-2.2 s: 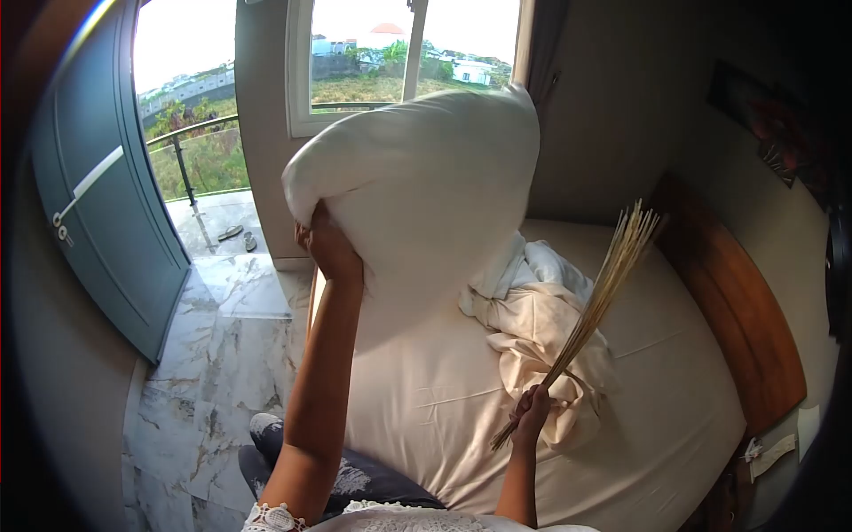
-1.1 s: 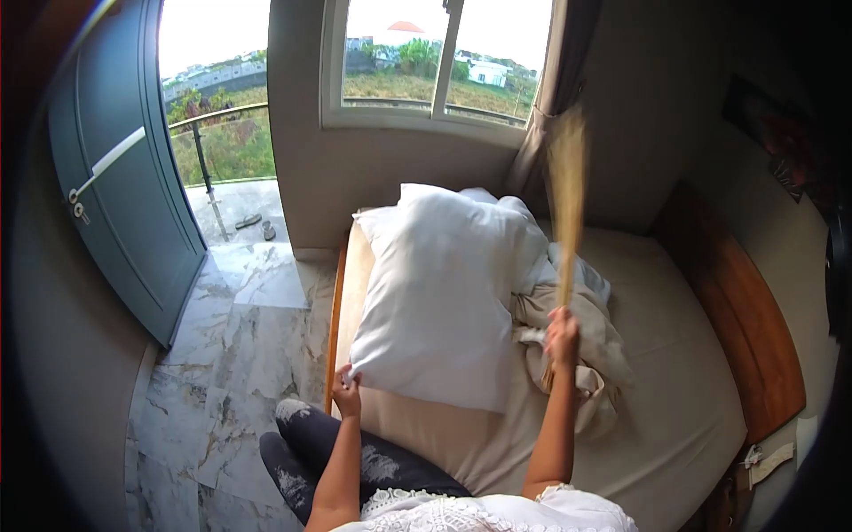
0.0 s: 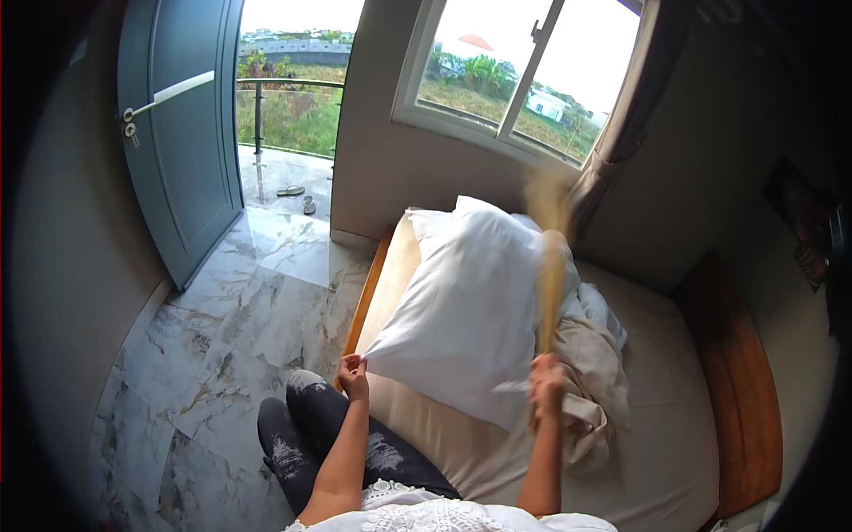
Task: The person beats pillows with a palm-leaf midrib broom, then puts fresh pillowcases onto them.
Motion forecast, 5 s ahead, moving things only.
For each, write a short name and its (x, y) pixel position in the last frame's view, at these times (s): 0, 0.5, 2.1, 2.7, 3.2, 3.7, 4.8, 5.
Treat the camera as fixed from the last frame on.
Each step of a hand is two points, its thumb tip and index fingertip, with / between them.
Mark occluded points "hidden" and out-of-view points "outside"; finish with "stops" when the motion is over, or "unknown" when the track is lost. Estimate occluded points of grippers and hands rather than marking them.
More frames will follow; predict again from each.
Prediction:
palm-leaf midrib broom: (550, 293) (469, 324) (508, 361) (528, 328) (491, 316) (588, 302) (476, 366) (474, 337)
left hand: (364, 360)/(357, 357) (359, 361)/(352, 356) (363, 363)/(363, 360) (362, 362)/(362, 361) (368, 362)/(364, 364) (366, 360)/(363, 363) (356, 358)/(353, 352) (353, 354)/(340, 347)
right hand: (548, 354)/(536, 365) (488, 394)/(485, 401) (498, 412)/(495, 418) (529, 369)/(525, 376) (515, 362)/(510, 371) (522, 394)/(519, 392) (478, 439)/(478, 442) (502, 424)/(499, 434)

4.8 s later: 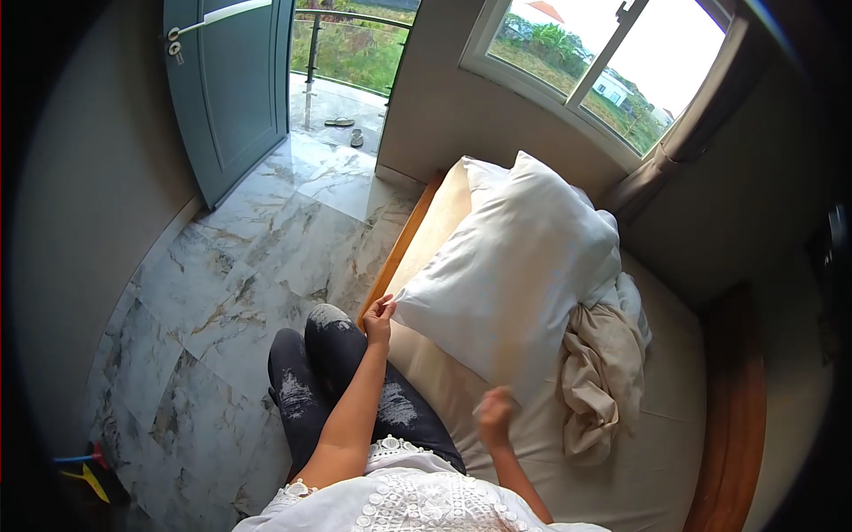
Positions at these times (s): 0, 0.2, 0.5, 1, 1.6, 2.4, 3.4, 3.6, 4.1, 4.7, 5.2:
white pillow: (506, 273) (504, 273) (518, 276) (529, 274) (535, 276) (504, 267) (505, 271) (507, 272) (506, 268) (509, 276) (530, 276)
palm-leaf midrib broom: (513, 332) (520, 302) (658, 383) (673, 443) (675, 432) (579, 278) (498, 295) (625, 280) (516, 310) (694, 316) (688, 355)
left hand: (388, 300)/(385, 294) (386, 296)/(373, 286) (418, 311)/(413, 295) (404, 307)/(403, 309) (397, 305)/(396, 309) (389, 303)/(388, 306) (391, 302)/(389, 306) (391, 301)/(389, 305) (392, 300)/(393, 302) (384, 298)/(383, 295) (413, 309)/(409, 301)
right hand: (498, 410)/(496, 413) (529, 401)/(522, 410) (557, 384)/(545, 385) (619, 400)/(605, 394) (632, 364)/(621, 357) (572, 337)/(561, 348) (505, 374)/(503, 381) (586, 357)/(570, 364) (517, 385)/(506, 399) (615, 397)/(595, 400) (615, 395)/(593, 395)

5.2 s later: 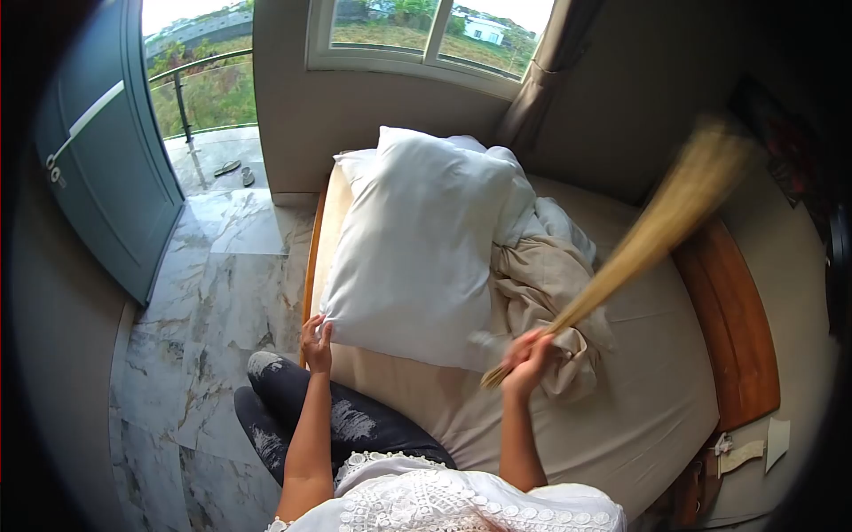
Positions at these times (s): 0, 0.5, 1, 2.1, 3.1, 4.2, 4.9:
palm-leaf midrib broom: (623, 262) (529, 234) (452, 229) (393, 300) (440, 277) (533, 202) (501, 199)
left hand: (329, 324)/(323, 318) (322, 326)/(321, 329) (318, 325)/(316, 324) (307, 328)/(307, 332) (304, 329)/(305, 333) (320, 331)/(318, 333) (314, 331)/(314, 335)
right hand: (554, 335)/(530, 343) (528, 288)/(519, 306) (461, 273)/(460, 288) (424, 358)/(427, 368) (447, 353)/(449, 358) (506, 283)/(504, 286) (507, 255)/(498, 274)

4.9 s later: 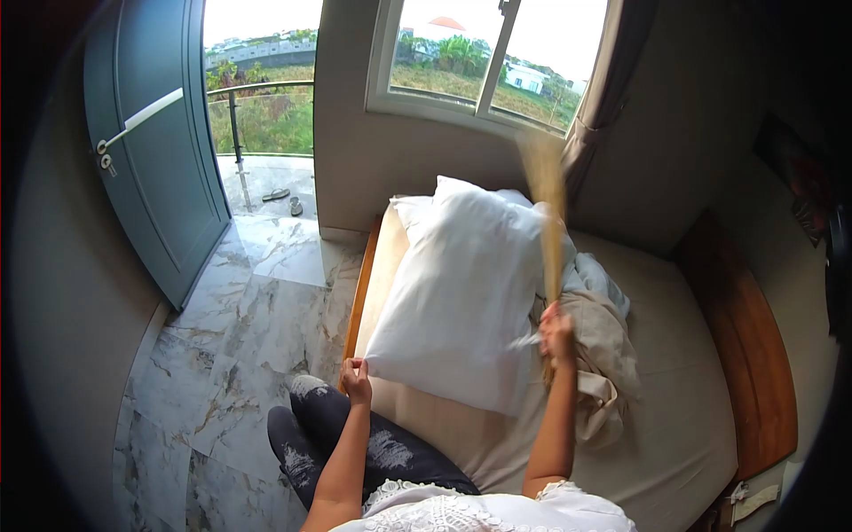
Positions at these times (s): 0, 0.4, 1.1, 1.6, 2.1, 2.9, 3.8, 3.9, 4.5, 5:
white pillow: (457, 295) (456, 296) (459, 294) (453, 294) (454, 301) (458, 299) (468, 294) (473, 293) (485, 165) (477, 298)
palm-leaf midrib broom: (552, 255) (461, 322) (543, 328) (471, 320) (425, 359) (702, 255) (553, 305) (595, 306) (608, 334) (624, 304)
left hand: (362, 363)/(361, 366) (360, 361)/(359, 366) (360, 360)/(359, 365) (358, 360)/(356, 363) (362, 363)/(360, 367) (358, 362)/(356, 365) (427, 403)/(422, 372) (456, 412)/(466, 382) (485, 148)/(474, 146) (437, 382)/(439, 378)
right hand: (555, 306)/(546, 323) (478, 386)/(480, 391) (528, 401)/(515, 411) (485, 393)/(482, 401) (468, 429)/(473, 440) (638, 292)/(621, 299) (546, 367)/(541, 378) (555, 381)/(545, 392) (555, 394)/(540, 402) (572, 375)/(556, 383)

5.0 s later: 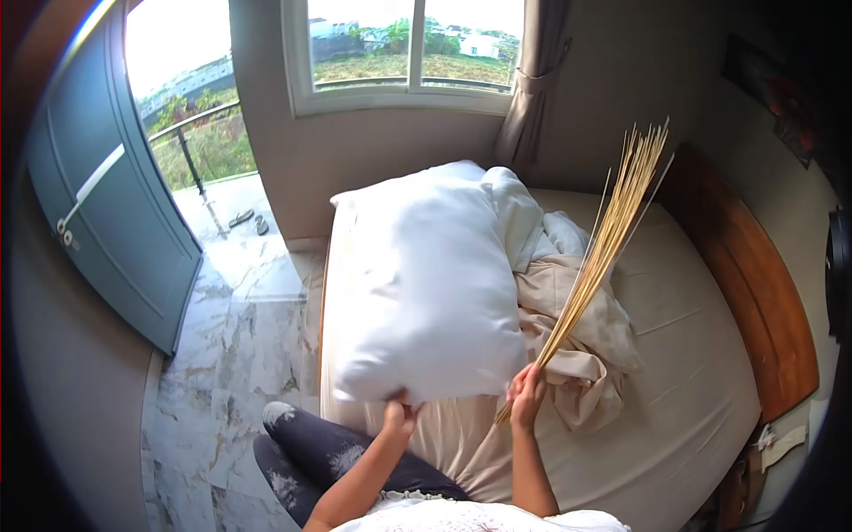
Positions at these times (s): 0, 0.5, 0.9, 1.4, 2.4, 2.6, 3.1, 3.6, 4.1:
white pillow: (429, 290) (427, 291) (428, 294) (425, 293) (413, 298) (421, 297) stops
palm-leaf midrib broom: (592, 273) (627, 244) (726, 273) (673, 232) (441, 306) (688, 383) (700, 309) (648, 245) (598, 266)
left hand: (402, 388)/(404, 382) (355, 385)/(348, 387) (362, 400)/(364, 399) (353, 391)/(349, 397) (346, 400)/(346, 403) stops
right hand: (539, 366)/(522, 377) (548, 305)/(547, 306) (650, 319)/(621, 308) (613, 326)/(580, 332) (479, 407)/(485, 418) (600, 415)/(572, 403) (600, 379)/(575, 378) (589, 357)/(572, 370) (570, 354)/(555, 367)

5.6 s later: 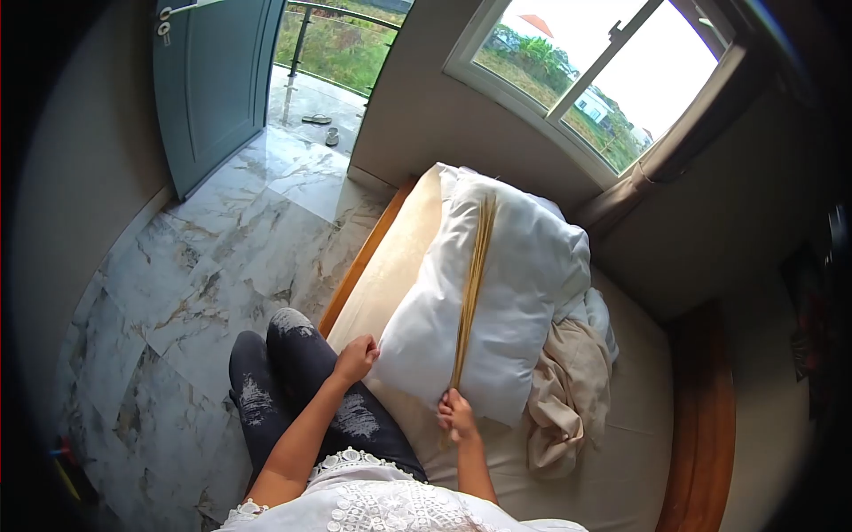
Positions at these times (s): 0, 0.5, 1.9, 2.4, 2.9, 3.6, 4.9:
palm-leaf midrib broom: (467, 313) (448, 333) (709, 397) (632, 379) (554, 306) (672, 310) (652, 463)
right hand: (453, 390)/(445, 404) (444, 410)/(446, 416) (628, 434)/(608, 436) (581, 426)/(562, 431) (539, 354)/(528, 364) (592, 389)/(573, 395) (615, 423)/(603, 412)

